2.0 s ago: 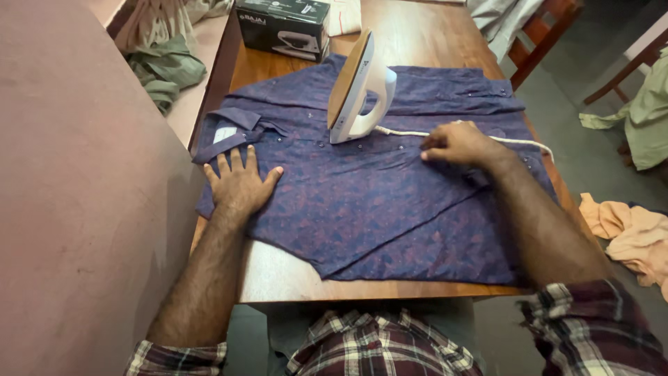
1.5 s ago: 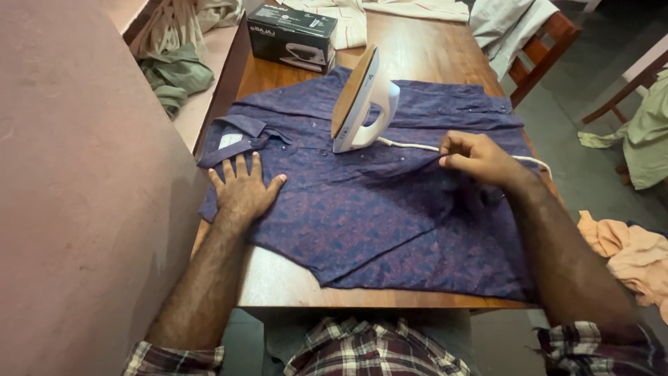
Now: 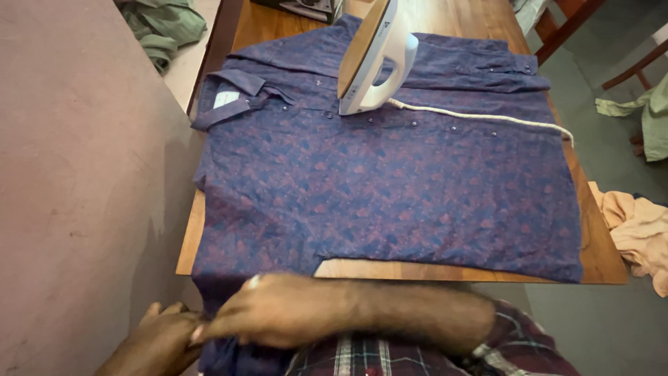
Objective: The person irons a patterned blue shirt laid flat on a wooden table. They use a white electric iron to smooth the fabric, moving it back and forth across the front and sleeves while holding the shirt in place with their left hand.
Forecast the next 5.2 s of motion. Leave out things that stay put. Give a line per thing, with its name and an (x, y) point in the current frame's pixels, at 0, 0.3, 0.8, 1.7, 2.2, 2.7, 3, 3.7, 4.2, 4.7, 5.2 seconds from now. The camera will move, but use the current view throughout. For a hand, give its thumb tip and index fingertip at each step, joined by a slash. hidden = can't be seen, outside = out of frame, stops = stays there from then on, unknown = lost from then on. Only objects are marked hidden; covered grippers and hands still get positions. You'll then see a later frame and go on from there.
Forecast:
white electric iron: (376, 60) (376, 60) (382, 63) (380, 170) (386, 161) (385, 157) stops
patterned blue shirt: (384, 159) (377, 155) (377, 155) (377, 155) (377, 155) (377, 155) (367, 129) (367, 133) (364, 131) (364, 137) (377, 162)
left hand: (196, 348)/(200, 343) (207, 308)/(227, 298) (312, 130)/(307, 95) (309, 134)/(298, 99) (308, 134)/(298, 98) (305, 128)/(295, 99) (290, 155)/(272, 118) (237, 219)/(207, 173) (245, 254)/(208, 195) (246, 279)/(236, 231) (288, 135)/(282, 125)
right hand: (241, 340)/(199, 336) (401, 112)/(410, 90) (400, 65)/(408, 54) (400, 166)/(407, 127) (393, 197)/(404, 167) (434, 163)/(434, 139) (458, 148)/(486, 121) (459, 149)/(479, 119) (466, 154)/(490, 124) (459, 142)/(486, 113) (410, 197)/(421, 149)

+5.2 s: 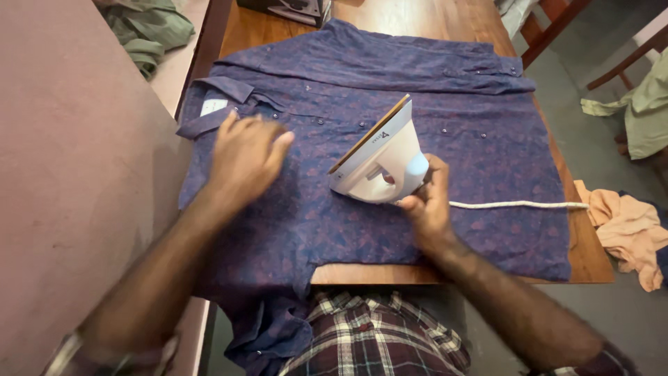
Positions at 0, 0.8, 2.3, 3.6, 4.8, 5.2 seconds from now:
white electric iron: (382, 159) (382, 221) (409, 214) (435, 197) (504, 211) (517, 213)
left hand: (288, 141)/(282, 131) (315, 133)/(299, 104) (320, 146)/(329, 128) stops
right hand: (408, 201)/(417, 155) (376, 218)/(369, 187) (397, 210)/(395, 181) (423, 169)/(435, 148) (498, 180)/(516, 162) (513, 181)/(535, 166)

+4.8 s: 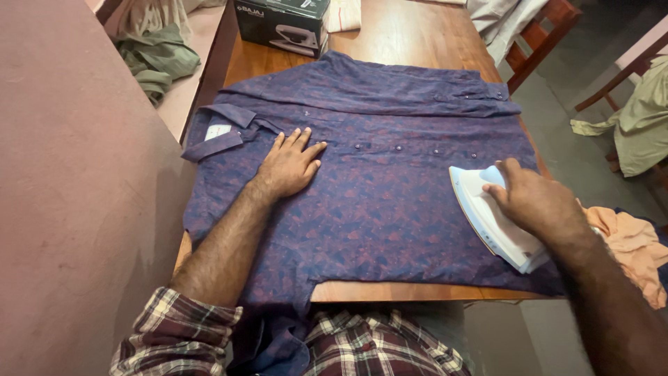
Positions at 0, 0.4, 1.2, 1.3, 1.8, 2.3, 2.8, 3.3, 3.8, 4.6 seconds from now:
white electric iron: (497, 216) (510, 218) (526, 217) (522, 213) (380, 211) (325, 215) (329, 176) (334, 176) (328, 186) (338, 199)
left hand: (319, 162)/(323, 142) (319, 162)/(323, 143) (319, 163)/(323, 143) (319, 163)/(323, 142) (312, 144)/(318, 127) (260, 110)/(287, 112) (249, 110)/(263, 125) (208, 36)/(217, 26) (277, 126)/(271, 131) (285, 136)/(279, 138)
right hand: (489, 186)/(505, 168) (504, 187)/(523, 171) (518, 191)/(542, 166) (513, 189)/(534, 160) (374, 210)/(357, 179) (318, 219)/(295, 191) (313, 159)/(332, 141) (318, 159)/(334, 140) (316, 181)/(313, 152) (325, 193)/(323, 164)

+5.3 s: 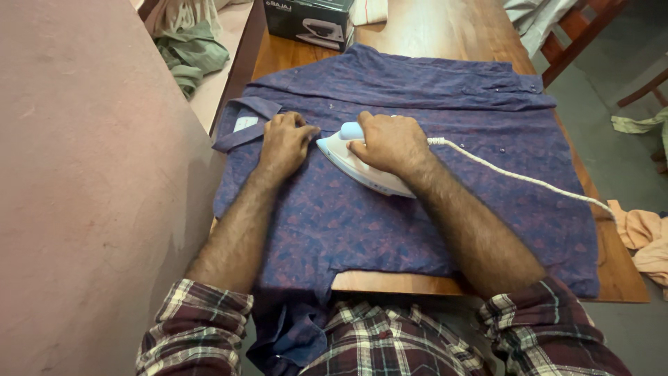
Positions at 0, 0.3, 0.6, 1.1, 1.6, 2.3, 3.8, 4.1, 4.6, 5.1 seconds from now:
white electric iron: (365, 163) (364, 166) (377, 197) (408, 218) (437, 179) (459, 203) (520, 199) (519, 217) (547, 200) (553, 194)
left hand: (309, 138)/(317, 130) (312, 140)/(316, 129) (310, 139)/(315, 130) (310, 139)/(315, 129) (335, 163)/(329, 129) (338, 168)/(327, 129) stops
right hand: (350, 146)/(369, 128) (351, 154)/(366, 135) (367, 191)/(378, 165) (402, 213)/(411, 189) (427, 157)/(450, 144) (453, 194)/(462, 171) (514, 175)/(543, 165) (514, 203)/(540, 190) (540, 170)/(573, 167) (552, 152)/(587, 159)

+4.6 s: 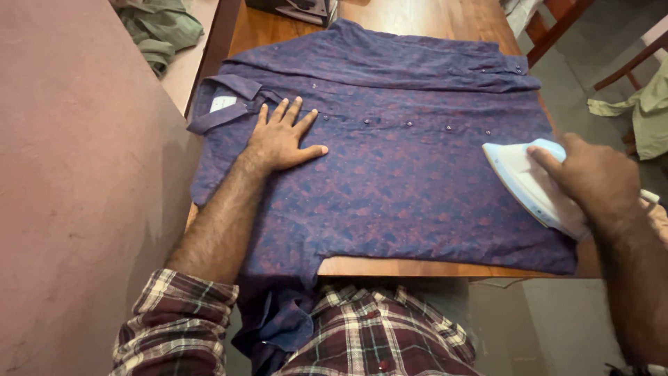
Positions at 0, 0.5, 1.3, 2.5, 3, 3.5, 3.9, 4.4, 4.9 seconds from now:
white electric iron: (536, 184) (541, 177) (549, 170) (303, 165) (306, 160) (326, 197) (355, 202) (384, 166) (394, 161)
left hand: (326, 152)/(313, 111) (327, 152)/(314, 110) (324, 149)/(310, 108) (243, 83)/(258, 96) (253, 93)/(262, 114) (284, 119)/(271, 114) (289, 126)/(272, 112) (299, 128)/(287, 111) (331, 154)/(330, 124)
right hand: (531, 152)/(563, 149) (543, 135)/(577, 141) (551, 150)/(555, 122) (290, 149)/(290, 128) (288, 142)/(299, 125) (327, 189)/(326, 163) (357, 194)/(362, 169) (381, 143)/(397, 132) (392, 143)/(404, 127)

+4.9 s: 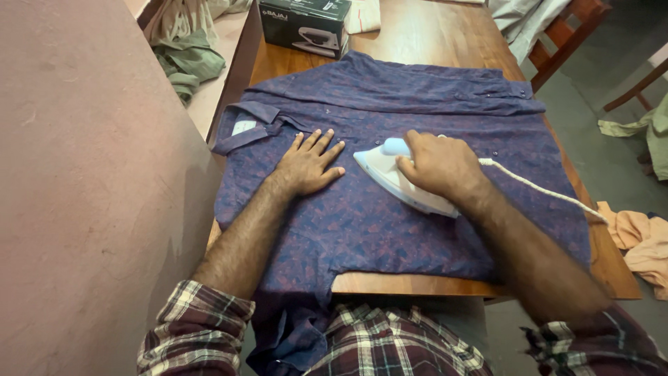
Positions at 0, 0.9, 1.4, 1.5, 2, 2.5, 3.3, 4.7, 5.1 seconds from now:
white electric iron: (403, 178) (446, 222) (471, 188) (472, 188) (478, 226) (503, 192) (528, 186) (549, 198) (533, 189)
left hand: (342, 172)/(341, 143) (341, 170)/(339, 140) (341, 171)/(339, 141) (341, 171)/(339, 140) (341, 171)/(339, 140) (341, 171)/(339, 141) (341, 170)/(340, 141) (342, 171)/(341, 141) (339, 155)/(336, 129)
right hand: (401, 160)/(412, 145) (445, 216)/(447, 189) (463, 170)/(484, 154) (466, 170)/(487, 154) (481, 216)/(481, 196) (498, 168)/(518, 164) (519, 169)/(546, 156) (547, 168)/(580, 171) (524, 173)/(557, 153)

